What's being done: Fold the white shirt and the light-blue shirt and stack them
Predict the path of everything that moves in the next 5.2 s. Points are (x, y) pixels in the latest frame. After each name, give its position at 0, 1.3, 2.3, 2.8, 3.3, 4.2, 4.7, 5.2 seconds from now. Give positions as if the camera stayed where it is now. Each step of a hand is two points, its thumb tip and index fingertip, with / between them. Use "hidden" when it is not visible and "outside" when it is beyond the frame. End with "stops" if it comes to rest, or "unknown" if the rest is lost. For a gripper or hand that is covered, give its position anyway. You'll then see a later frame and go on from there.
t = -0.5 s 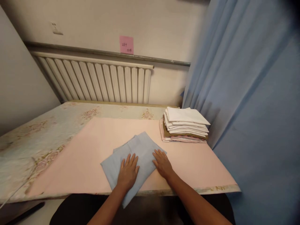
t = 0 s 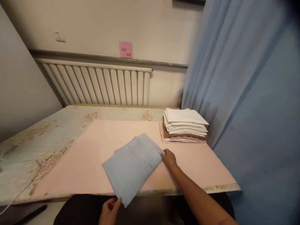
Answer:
folded light-blue shirt: (133, 166) (135, 169) (185, 105) (186, 113) (184, 115) stops
left hand: (119, 196)/(115, 198) (117, 167)/(120, 167) (169, 102)/(169, 100) (172, 109)/(171, 109) (183, 111)/(181, 109) (181, 117)/(179, 113) (178, 117)/(176, 115) (149, 150)/(148, 144)
right hand: (162, 154)/(163, 152) (153, 151)/(152, 152) (200, 100)/(199, 99) unknown

